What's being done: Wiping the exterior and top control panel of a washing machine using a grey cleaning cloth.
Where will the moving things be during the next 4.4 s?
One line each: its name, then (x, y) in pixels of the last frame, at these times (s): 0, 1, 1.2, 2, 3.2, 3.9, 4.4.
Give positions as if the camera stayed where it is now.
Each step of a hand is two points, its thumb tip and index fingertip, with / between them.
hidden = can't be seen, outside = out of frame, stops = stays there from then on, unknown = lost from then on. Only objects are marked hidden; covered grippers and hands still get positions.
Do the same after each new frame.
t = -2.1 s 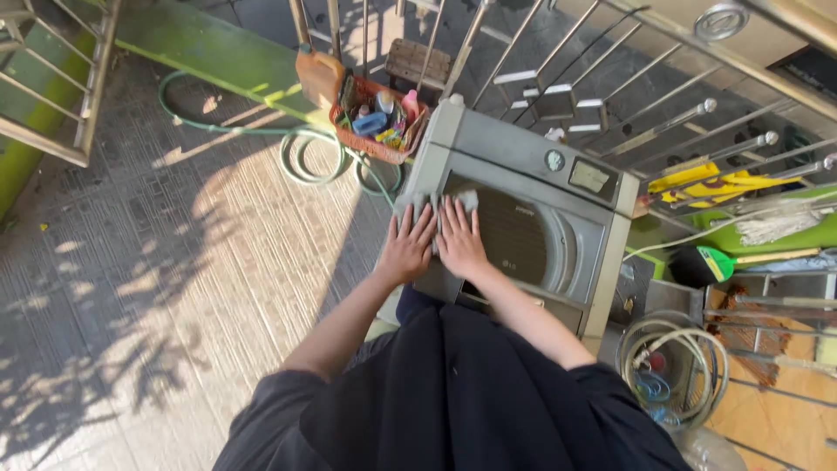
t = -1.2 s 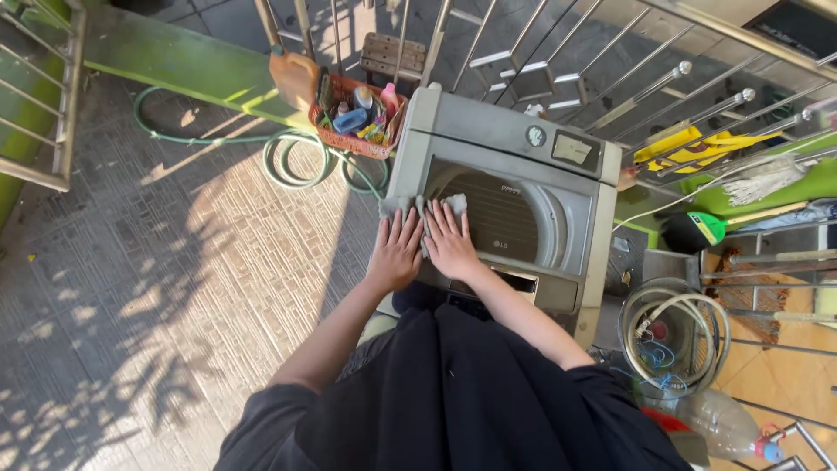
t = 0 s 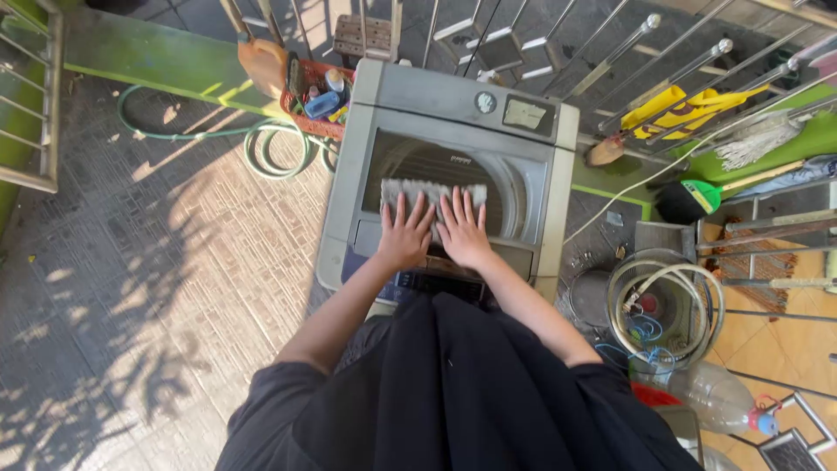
grey cleaning cloth: (434, 196) (485, 220) (498, 200) (530, 219) (515, 183) (454, 187) (434, 178)
left hand: (428, 234)/(431, 206) (481, 253)/(488, 227) (497, 239)/(500, 213) (531, 257)/(532, 228) (520, 232)/(519, 202) (462, 231)/(460, 203) (441, 224)/(439, 197)
right hand: (437, 226)/(442, 195) (489, 255)/(499, 224) (502, 222)/(514, 192) (531, 242)/(544, 216) (518, 211)/(525, 181) (462, 215)/(461, 185) (442, 201)/(440, 174)

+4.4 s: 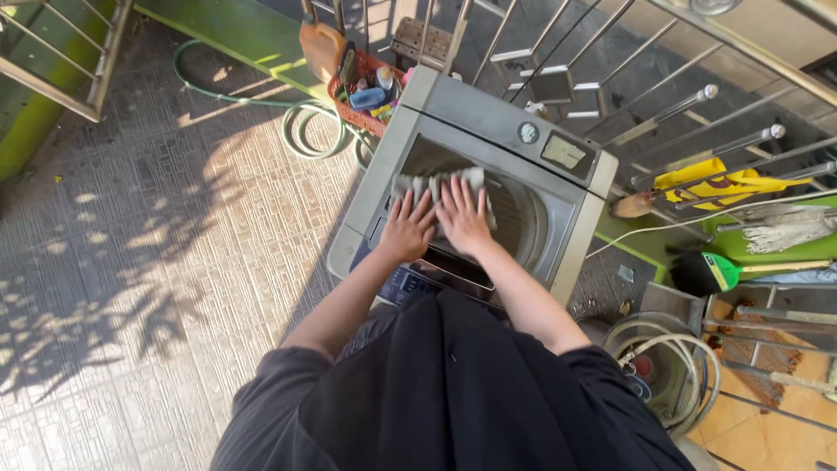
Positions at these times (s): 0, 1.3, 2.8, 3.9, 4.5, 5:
grey cleaning cloth: (437, 186) (433, 207) (444, 210) (466, 220) (499, 240) (510, 251)
left hand: (432, 232)/(437, 205) (429, 251)/(431, 221) (428, 247)/(437, 219) (453, 267)/(463, 241) (487, 281)/(493, 251) (499, 294)/(505, 269)
right hand: (438, 210)/(444, 183) (427, 240)/(437, 210) (438, 237)/(451, 209) (464, 250)/(473, 222) (492, 263)/(516, 237) (505, 279)/(525, 253)

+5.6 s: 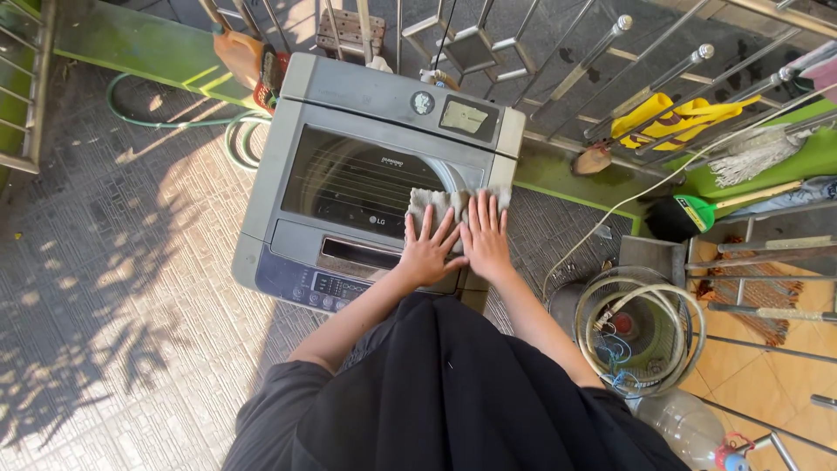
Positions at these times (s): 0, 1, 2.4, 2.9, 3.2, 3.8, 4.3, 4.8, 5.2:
grey cleaning cloth: (459, 204) (471, 183) (437, 257) (358, 274) (303, 266) (277, 272) (272, 277) (261, 295) (288, 297)
left hand: (467, 258)/(460, 221) (480, 239)/(469, 198) (450, 328)/(436, 274) (376, 332)/(364, 292) (326, 311)/(317, 279) (305, 307)/(282, 277) (304, 312)/(278, 286) (267, 320)/(254, 302) (260, 321)/(291, 293)
right hand: (462, 226)/(474, 197) (471, 217)/(483, 186) (436, 277)/(449, 248) (361, 307)/(370, 271) (318, 297)/(319, 263) (297, 306)/(290, 273) (290, 296)/(276, 267) (273, 325)/(247, 306) (306, 332)/(271, 317)

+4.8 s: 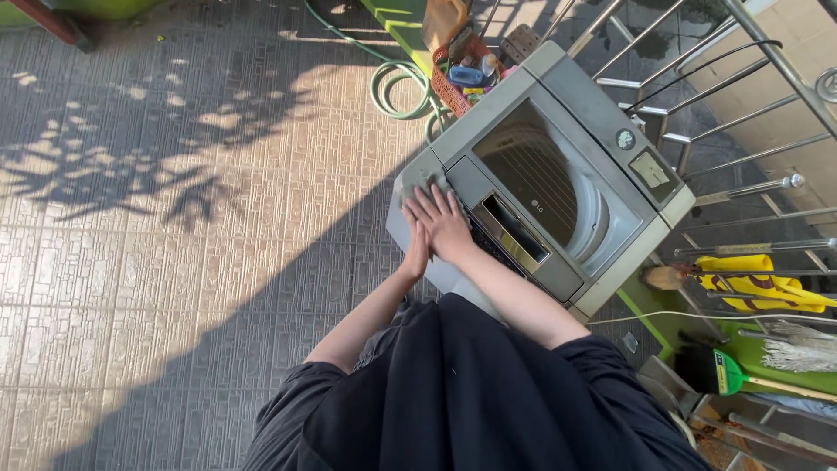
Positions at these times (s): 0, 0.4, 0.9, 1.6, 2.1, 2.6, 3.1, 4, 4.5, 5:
grey cleaning cloth: (422, 195) (441, 209) (476, 233) (514, 272) (509, 289) (487, 282) (527, 263) (529, 270) (539, 244) (589, 191)
left hand: (419, 218)/(405, 200) (412, 217)/(432, 210) (445, 243)/(462, 254) (480, 279)/(499, 275) (489, 316)/(478, 298) (481, 306)/(447, 278) (519, 299)/(501, 255) (527, 308)/(535, 267) (536, 270)/(547, 241) (571, 240)/(579, 207)
right hand: (419, 226)/(409, 198) (442, 248)/(424, 217) (485, 277)/(466, 250) (512, 313)/(509, 285) (523, 319)/(531, 290) (493, 297)/(503, 264) (531, 273)/(549, 243) (538, 276)/(557, 260) (544, 252)/(550, 233) (581, 208)/(606, 182)

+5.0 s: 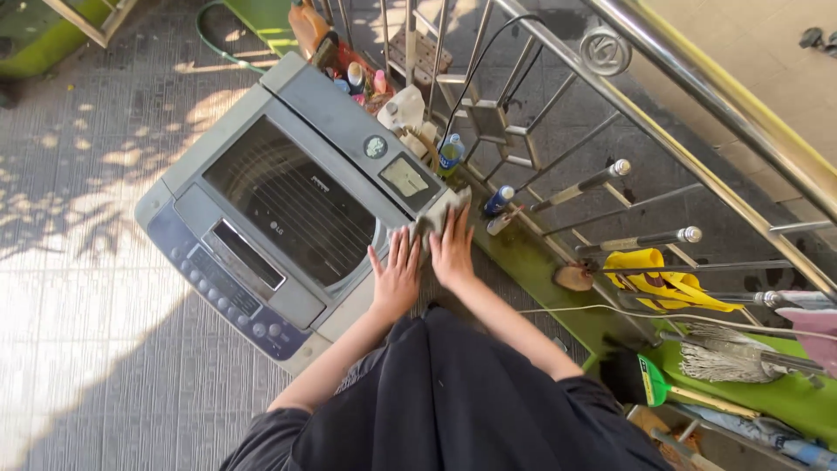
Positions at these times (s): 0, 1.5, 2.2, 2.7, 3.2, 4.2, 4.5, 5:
grey cleaning cloth: (434, 218) (411, 186) (422, 162) (429, 169) (416, 195) (379, 292) (346, 293) (295, 319)
left hand: (418, 270)/(419, 236) (446, 207)/(417, 182) (457, 174)/(427, 155) (461, 184)/(433, 164) (442, 218)/(412, 205) (393, 313)/(370, 306) (357, 319)/(336, 314) (315, 328)/(292, 334)
right hand: (431, 236)/(454, 207) (421, 174)/(423, 169) (439, 154)/(426, 169) (444, 165)/(438, 162) (434, 218)/(417, 190) (393, 314)/(364, 304) (363, 316)/(333, 307) (323, 336)/(286, 333)

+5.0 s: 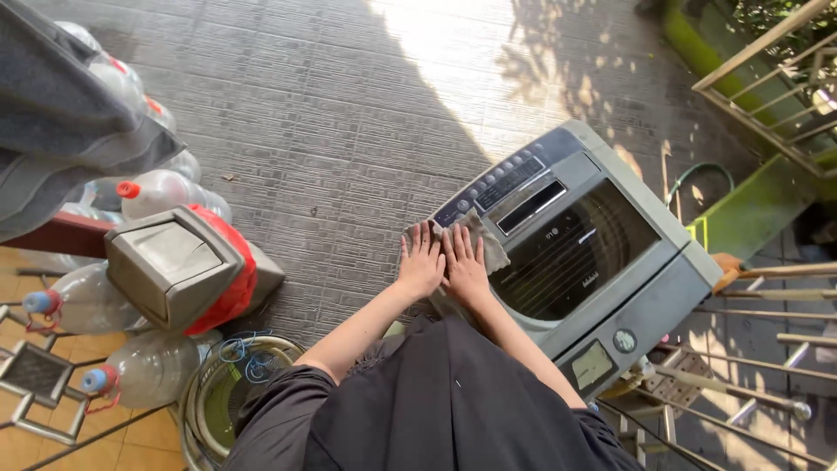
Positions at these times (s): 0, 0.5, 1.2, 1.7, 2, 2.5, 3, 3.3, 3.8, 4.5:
grey cleaning cloth: (455, 241) (468, 212) (473, 194) (457, 171) (444, 161) (453, 153) (415, 163) (428, 146) (465, 179) (399, 216)
left hand: (443, 258)/(437, 232) (434, 231)/(429, 220) (426, 224)/(425, 202) (423, 210)/(421, 181) (423, 197)/(423, 160) (411, 185)/(425, 151) (380, 156)/(407, 152) (402, 137)/(434, 130) (431, 149)/(460, 155) (392, 174)/(411, 199)
right hand: (437, 271)/(445, 234) (433, 236)/(440, 205) (430, 199)/(435, 173) (427, 173)/(430, 149) (427, 173)/(435, 148) (421, 159)/(437, 136) (390, 157)/(420, 151) (401, 148)/(432, 147) (443, 150)/(471, 162) (404, 186)/(414, 214)

